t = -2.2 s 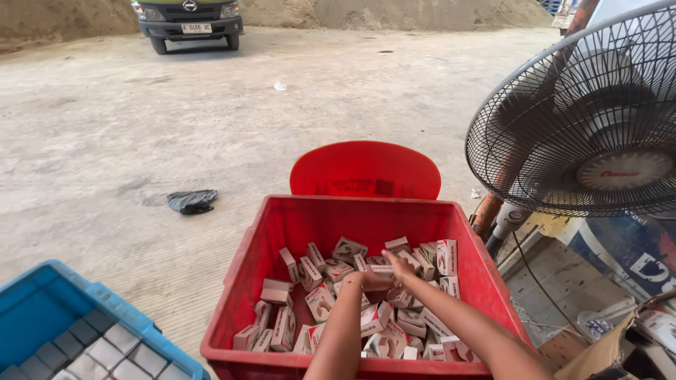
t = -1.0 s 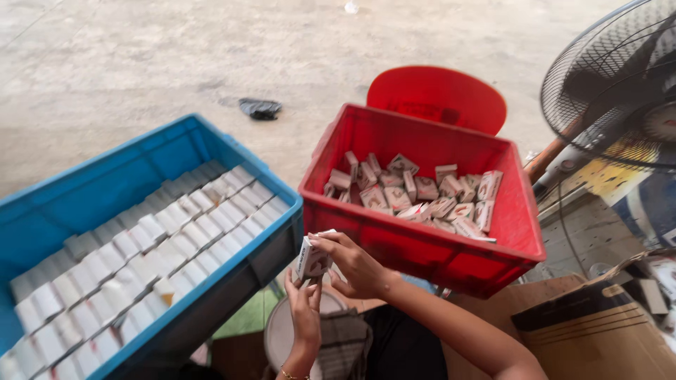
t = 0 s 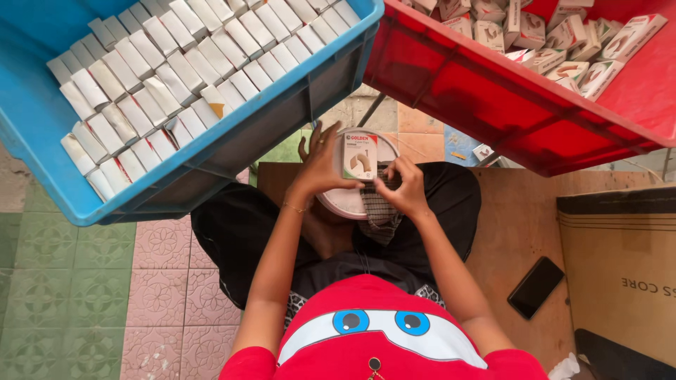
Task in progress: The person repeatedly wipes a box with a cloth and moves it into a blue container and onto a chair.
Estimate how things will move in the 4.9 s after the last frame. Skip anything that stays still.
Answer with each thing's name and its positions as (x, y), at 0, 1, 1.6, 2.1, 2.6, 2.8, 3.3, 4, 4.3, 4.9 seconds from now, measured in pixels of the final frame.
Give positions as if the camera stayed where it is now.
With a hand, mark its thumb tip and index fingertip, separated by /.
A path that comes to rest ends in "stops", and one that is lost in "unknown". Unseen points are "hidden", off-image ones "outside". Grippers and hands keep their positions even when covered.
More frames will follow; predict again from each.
gray checkered cloth: (382, 203) (387, 206) (394, 191) (385, 198) (383, 203) (384, 204) (390, 186) (388, 197) (389, 198) (386, 203)
left hand: (361, 189)/(337, 127) (361, 188)/(353, 132) stops
right hand: (371, 179)/(391, 179) (354, 179)/(356, 174) (367, 168)/(352, 149) (358, 159)/(358, 147) (360, 172)/(360, 171) (354, 166)/(353, 162) (353, 195)/(345, 166) (378, 180)/(367, 167) (377, 171)/(370, 160) (365, 173)/(355, 159)

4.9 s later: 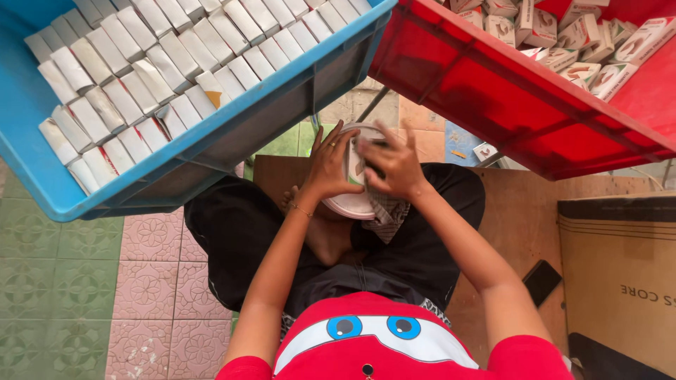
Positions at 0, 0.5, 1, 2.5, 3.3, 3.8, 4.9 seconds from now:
gray checkered cloth: (387, 203) (384, 196) (383, 201) (385, 194) (397, 184) (389, 187) (398, 179)
right hand: (367, 171)/(357, 156) (370, 174)/(355, 159) (379, 194)/(364, 177) (373, 193)/(371, 165) (372, 203)/(363, 178) (369, 173)/(365, 146) (354, 188)/(347, 164)

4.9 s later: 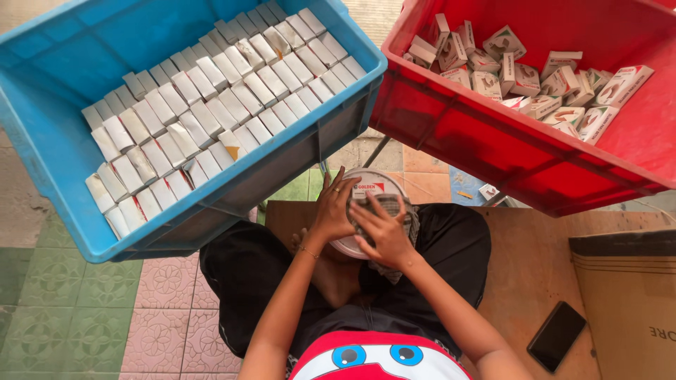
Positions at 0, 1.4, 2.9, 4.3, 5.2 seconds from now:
gray checkered cloth: (398, 222) (391, 237) (404, 241) (409, 241) (400, 238)
right hand: (358, 230)/(350, 209) (376, 217)/(368, 198) (377, 234)/(376, 217) (368, 238)/(353, 220) (371, 240)/(352, 218)

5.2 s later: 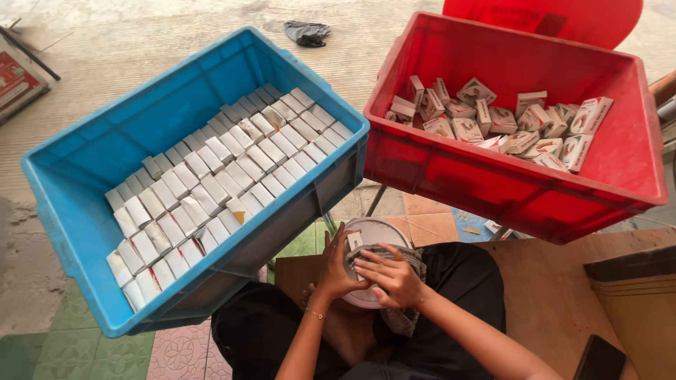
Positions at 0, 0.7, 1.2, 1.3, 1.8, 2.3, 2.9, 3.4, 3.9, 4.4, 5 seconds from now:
gray checkered cloth: (402, 283) (399, 294) (399, 287) (396, 294) (395, 290) (394, 295) (397, 296) (400, 293) (400, 293) (398, 299) (400, 293)
right hand: (375, 288)/(355, 268) (374, 278)/(355, 258) (369, 286)/(349, 268) (370, 275)/(351, 258) (366, 285)/(347, 274) (369, 271)/(352, 258) (371, 267)/(355, 257) (374, 271)/(356, 265) (368, 272)/(352, 266) (374, 280)/(358, 270) (366, 280)/(351, 272)

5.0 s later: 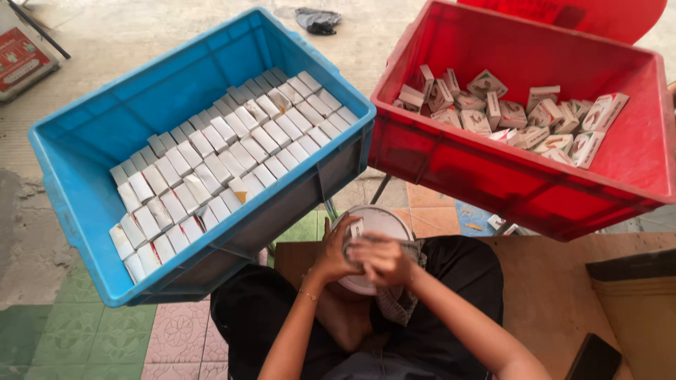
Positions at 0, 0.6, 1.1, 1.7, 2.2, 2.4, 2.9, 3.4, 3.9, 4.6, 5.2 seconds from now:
gray checkered cloth: (398, 280) (396, 275) (389, 278) (393, 270) (401, 268) (403, 264) stops
left hand: (366, 272)/(359, 218) (364, 274)/(357, 219) (377, 271)/(366, 216) (371, 266)/(360, 215) (364, 269)/(351, 218) (357, 271)/(343, 220) (359, 274)/(348, 225) stops
right hand: (364, 265)/(350, 257) (365, 273)/(349, 264) (379, 258)/(362, 246) (371, 252)/(356, 247) (366, 270)/(355, 242) (360, 286)/(352, 255) (353, 275)/(348, 252) (357, 270)/(352, 250) (362, 266)/(352, 256) (362, 266)/(352, 258) (363, 264)/(355, 251)

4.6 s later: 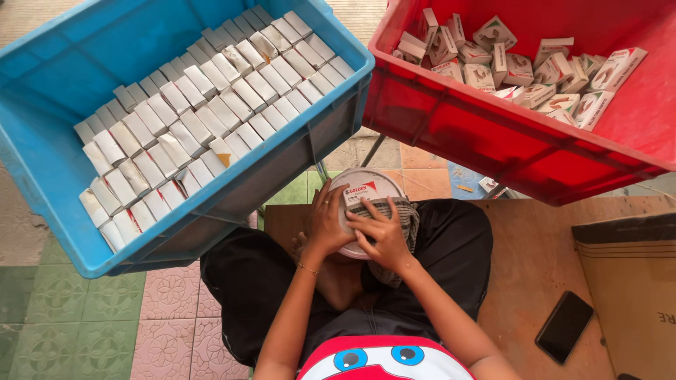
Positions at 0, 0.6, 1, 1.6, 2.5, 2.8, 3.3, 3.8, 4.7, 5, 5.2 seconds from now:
right hand: (356, 231)/(346, 223) (357, 229)/(350, 216) (355, 226)/(346, 213) (366, 216)/(355, 204) (355, 225)/(352, 201) (345, 233)/(346, 204) (348, 231)/(346, 205) (349, 226)/(343, 204) (365, 235)/(357, 213) (363, 224)/(356, 203) (364, 225)/(356, 204)

